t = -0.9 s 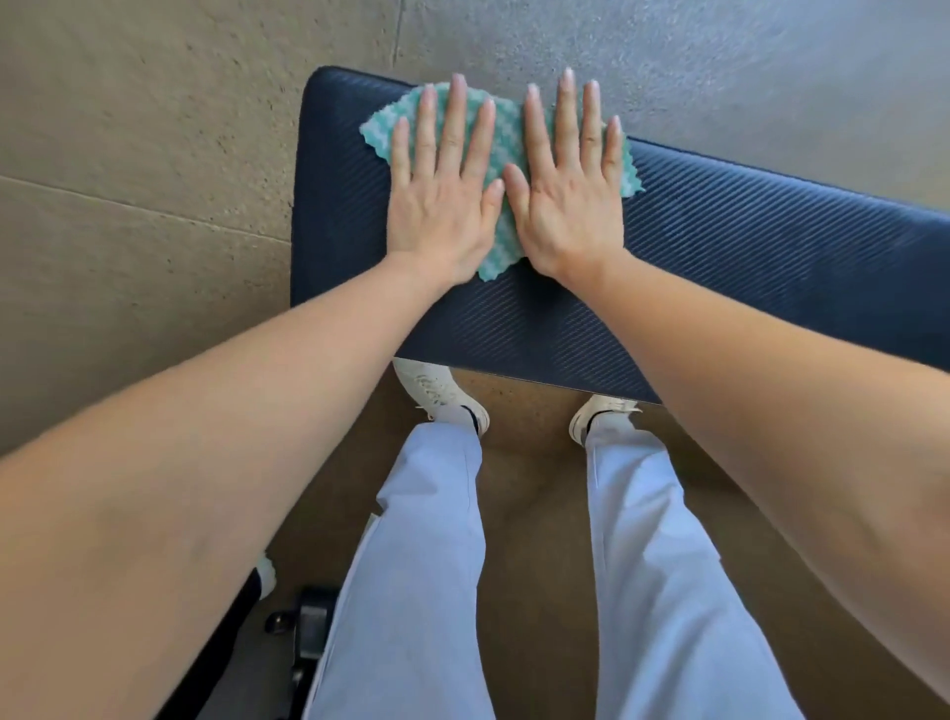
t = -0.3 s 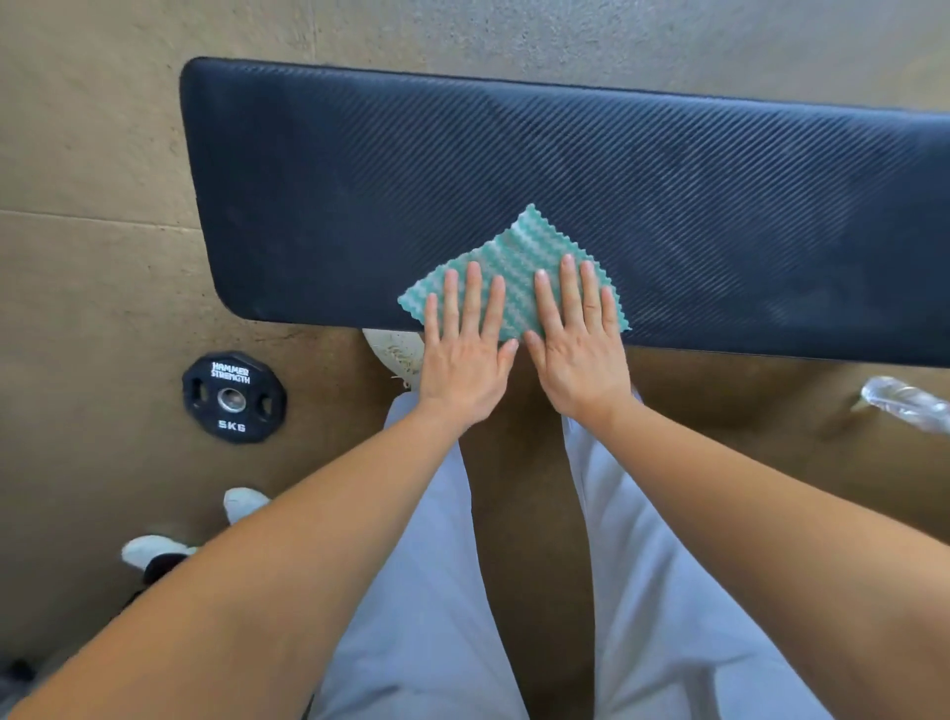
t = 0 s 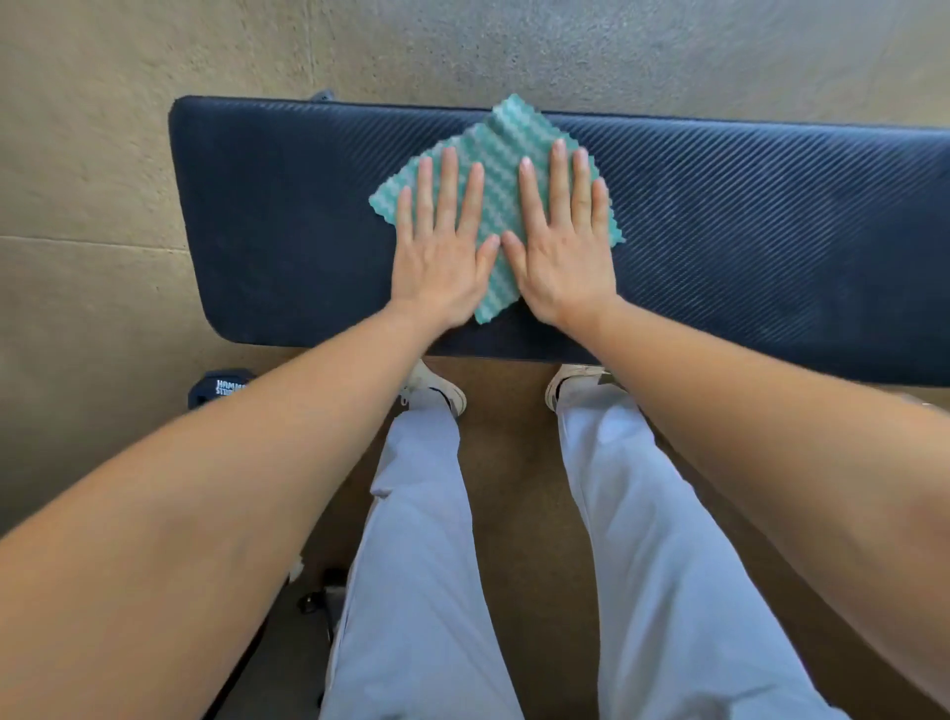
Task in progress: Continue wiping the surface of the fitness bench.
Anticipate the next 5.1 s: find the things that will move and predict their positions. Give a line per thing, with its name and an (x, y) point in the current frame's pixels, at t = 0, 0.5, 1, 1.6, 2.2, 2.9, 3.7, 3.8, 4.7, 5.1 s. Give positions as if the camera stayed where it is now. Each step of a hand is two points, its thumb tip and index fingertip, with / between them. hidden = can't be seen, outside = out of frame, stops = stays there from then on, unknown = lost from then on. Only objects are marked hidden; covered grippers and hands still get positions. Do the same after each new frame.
green and white striped cloth: (499, 200) (544, 189) (615, 303) (693, 173) (713, 324) (875, 193) outside outside outside outside
left hand: (492, 232)/(464, 165) (540, 223)/(504, 156) (604, 349)/(581, 286) (696, 181)/(678, 100) (676, 382)/(693, 322) (864, 202)/(875, 123) (931, 270)/outside outside outside outside
right hand: (510, 231)/(534, 166) (563, 204)/(584, 137) (627, 344)/(659, 288) (722, 172)/(769, 109) (707, 376)/(750, 329) (899, 202)/(933, 145) outside outside outside outside

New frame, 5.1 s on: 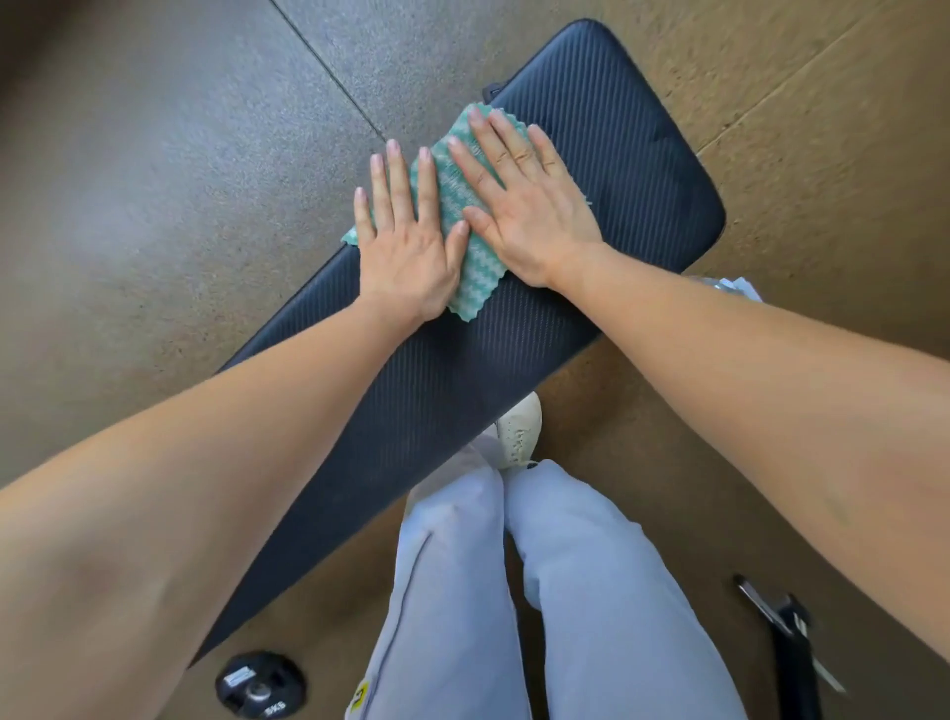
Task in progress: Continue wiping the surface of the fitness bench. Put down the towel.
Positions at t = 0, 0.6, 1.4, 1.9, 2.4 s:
green and white striped cloth: (468, 211) (560, 288) (614, 148) (645, 273) (631, 402)
left hand: (460, 218)/(415, 157) (550, 331)/(550, 263) (641, 170)/(629, 96) (606, 332)/(617, 292) (586, 431)/(578, 397)
right hand: (471, 201)/(464, 132) (573, 317)/(596, 255) (654, 168)/(680, 106) (667, 310)/(684, 257) (669, 401)/(661, 374)

